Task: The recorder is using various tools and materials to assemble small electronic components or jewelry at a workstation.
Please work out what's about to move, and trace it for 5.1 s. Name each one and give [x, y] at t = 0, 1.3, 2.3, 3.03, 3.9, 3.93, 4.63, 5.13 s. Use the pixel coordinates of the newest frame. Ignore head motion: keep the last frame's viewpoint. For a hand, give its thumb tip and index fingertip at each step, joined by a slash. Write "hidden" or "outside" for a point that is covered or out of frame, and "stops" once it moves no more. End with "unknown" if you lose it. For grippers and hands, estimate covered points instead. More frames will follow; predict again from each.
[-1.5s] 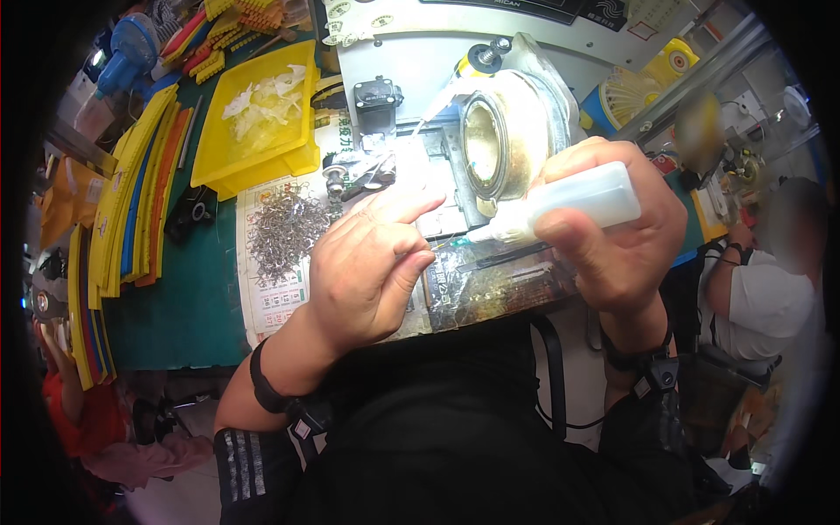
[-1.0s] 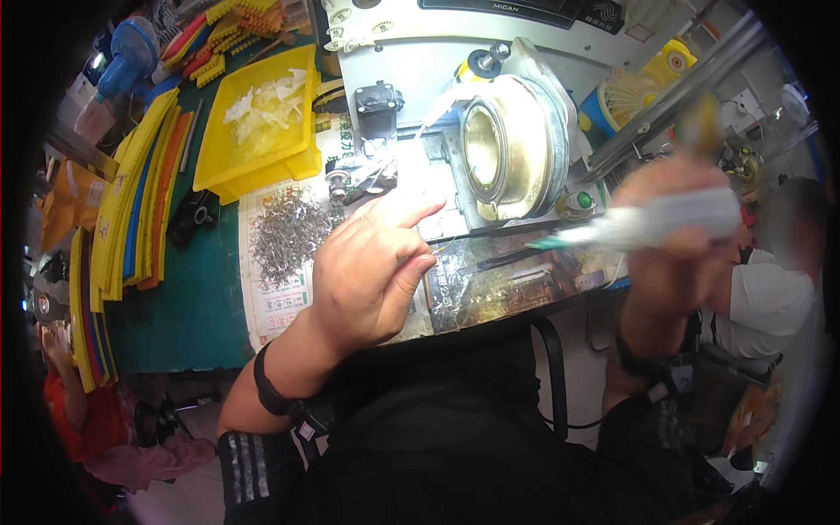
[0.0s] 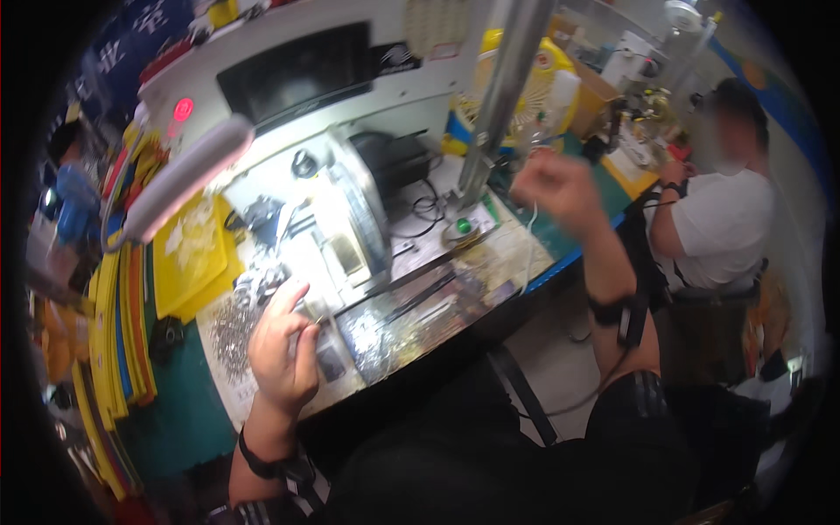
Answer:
slim black utility knife: [423, 294] [387, 287] [444, 274] [450, 283] stops
small metal hook with thin line: [320, 320] [326, 325] [330, 339] hidden [306, 299] [302, 303] [284, 318] [275, 326]
left hand: [307, 325]/[305, 325] [328, 333]/[316, 327] [323, 343]/[314, 339] [275, 351]/[272, 353] [283, 350]/[276, 335] [281, 351]/[272, 335] [271, 341]/[266, 338] [269, 327]/[258, 330]
right hand: [520, 178]/[517, 174] [372, 295]/[372, 279] [479, 252]/[480, 240] [521, 177]/[527, 161] [339, 294]/[343, 281] [335, 300]/[338, 288] [317, 311]/[304, 299] [278, 337]/[274, 325]

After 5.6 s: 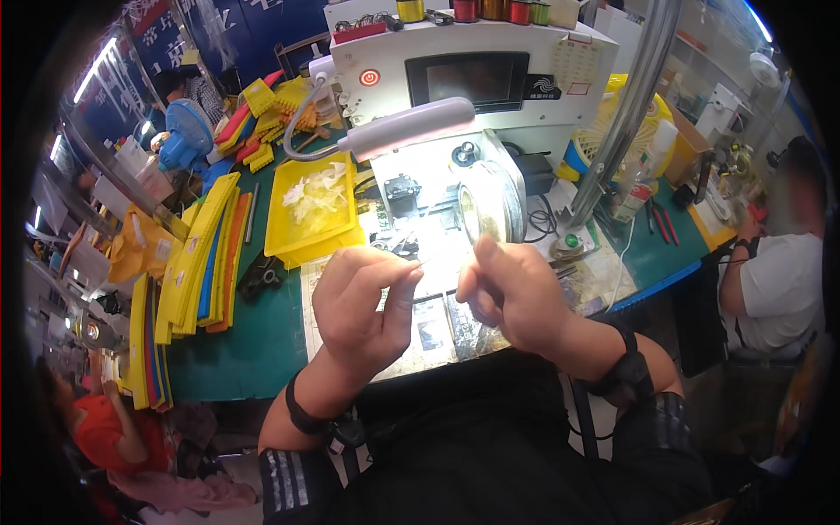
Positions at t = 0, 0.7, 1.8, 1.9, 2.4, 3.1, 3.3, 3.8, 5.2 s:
left hand: [413, 270]/[407, 269] [415, 273]/[414, 261] [410, 284]/[396, 248] [386, 292]/[381, 272] [445, 306]/[450, 268] [503, 346]/[525, 334] [506, 346]/[523, 337] [396, 341]/[408, 343] [272, 307]/[284, 310]
right hand: [465, 262]/[463, 281] [451, 270]/[451, 266] [512, 212]/[518, 205] [664, 52]/[665, 53] unknown

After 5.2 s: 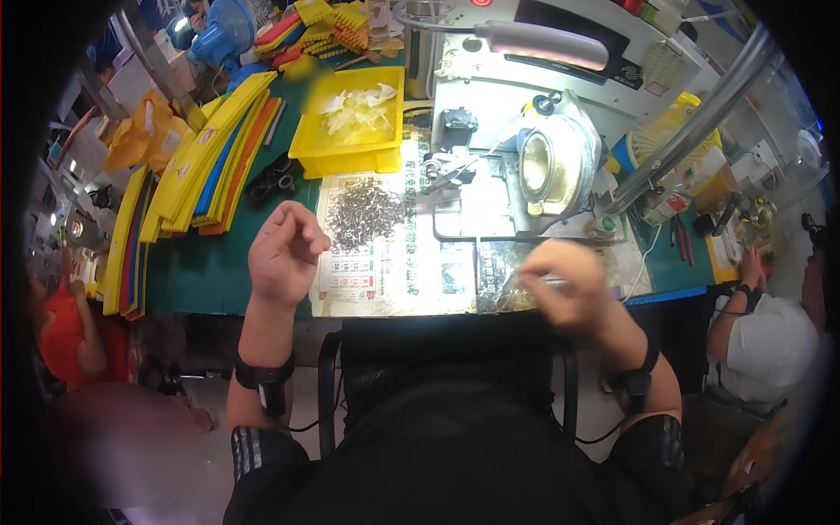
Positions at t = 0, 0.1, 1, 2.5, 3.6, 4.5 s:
left hand: [286, 211]/[300, 217] [287, 214]/[303, 219] [451, 271]/[476, 275] [393, 160]/[393, 154] [433, 197]/[419, 200] [492, 218]/[502, 196]
right hand: [524, 278]/[526, 272] [459, 306]/[457, 293] [462, 270]/[461, 266] [473, 166]/[471, 169] [473, 168]/[473, 171] [581, 245]/[564, 249]

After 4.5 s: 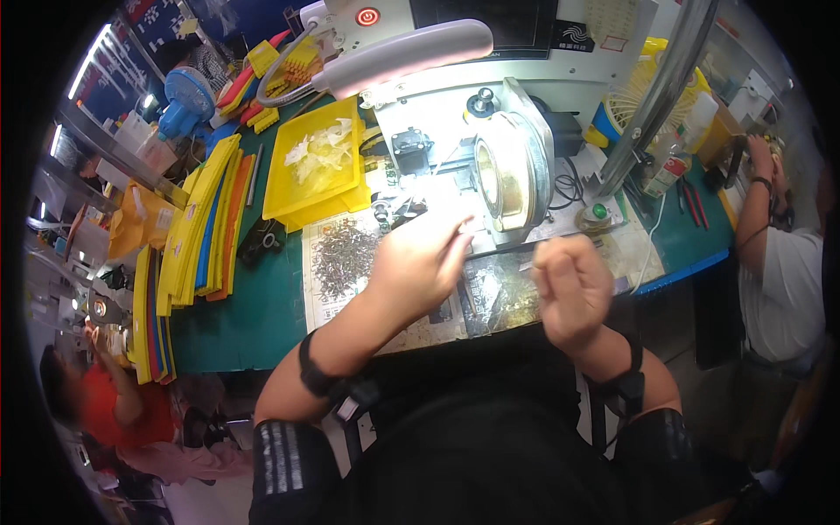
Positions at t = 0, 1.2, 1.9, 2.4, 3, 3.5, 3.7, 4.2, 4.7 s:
left hand: [463, 239]/[469, 214] [400, 227]/[392, 234] [346, 200]/[347, 177] [306, 183]/[329, 157] [395, 215]/[391, 211] [427, 315]/[430, 315] [431, 269]/[436, 257] [378, 223]/[388, 209] [398, 153]/[395, 148]
right hand: [557, 254]/[539, 262] [423, 190]/[421, 196] [439, 201]/[426, 202] [406, 227]/[412, 181] [428, 231]/[424, 207] [451, 308]/[447, 312] [445, 352]/[437, 349] [441, 216]/[446, 232] [427, 201]/[422, 213]

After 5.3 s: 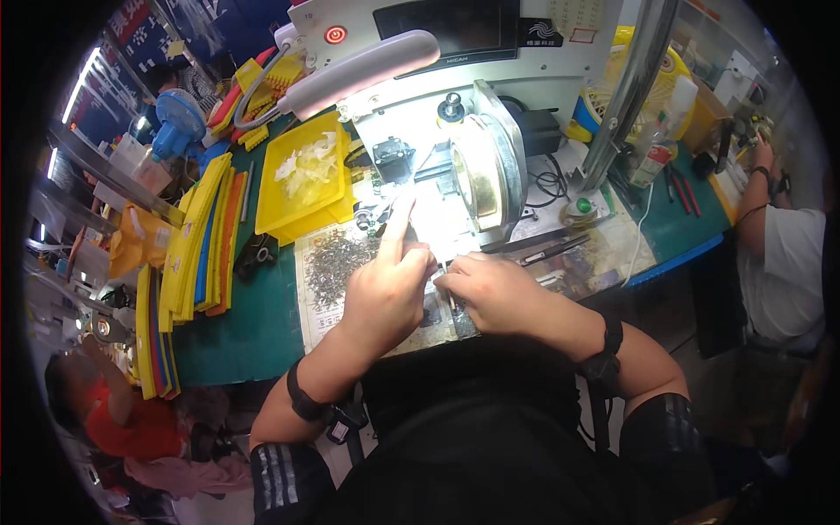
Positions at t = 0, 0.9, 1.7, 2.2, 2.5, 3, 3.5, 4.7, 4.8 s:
thin wooden stick: [449, 295] [481, 250] [469, 302] stops
left hand: [423, 266]/[421, 261] [411, 284]/[413, 283] [410, 288]/[408, 289] [312, 235]/[310, 238] [369, 261]/[370, 259] [352, 250]/[350, 238] [315, 248]/[317, 239] [275, 253]/[276, 249] [275, 251]/[277, 247]
right hand: [464, 295]/[442, 283] [501, 274]/[493, 263] [544, 256]/[566, 198] [551, 239]/[573, 197] [551, 237]/[571, 200] [712, 165]/[716, 156] [682, 88]/[683, 89] [672, 69]/[670, 75] [655, 54]/[653, 60]

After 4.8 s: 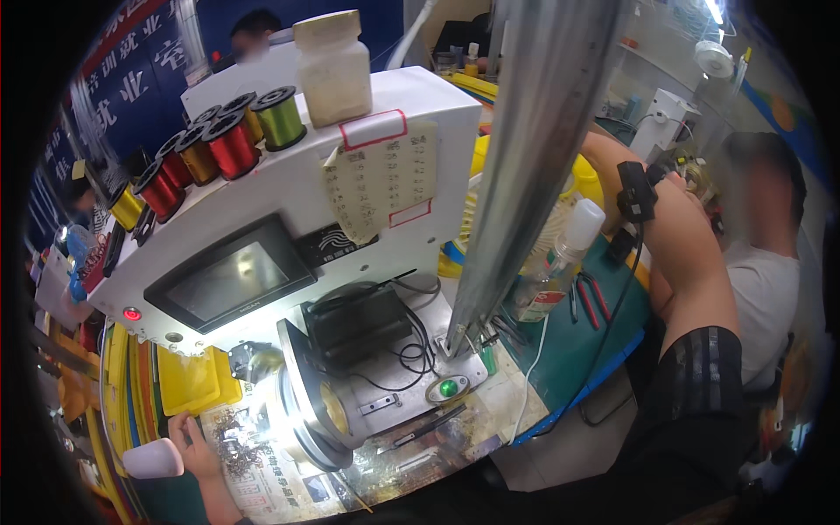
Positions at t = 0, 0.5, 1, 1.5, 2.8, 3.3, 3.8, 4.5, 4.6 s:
slim black utility knife: [430, 425] [430, 425] [430, 425] [430, 425] hidden hidden [352, 458] [398, 465] [398, 465]
left hand: [188, 416]/[188, 411] [193, 419]/[191, 413] [217, 418]/[215, 410] [231, 419]/[229, 416] [242, 470]/[247, 469] [257, 477]/[259, 480] [174, 355]/[174, 345] [232, 411]/[228, 397] [234, 413]/[229, 399]
right hand: [558, 134]/[557, 141] [666, 144]/[661, 146] [628, 288]/[617, 280] [429, 437]/[428, 418] [283, 450]/[286, 465] [276, 428]/[281, 453] [358, 467]/[362, 455] [261, 416]/[254, 409] [265, 414]/[260, 416]

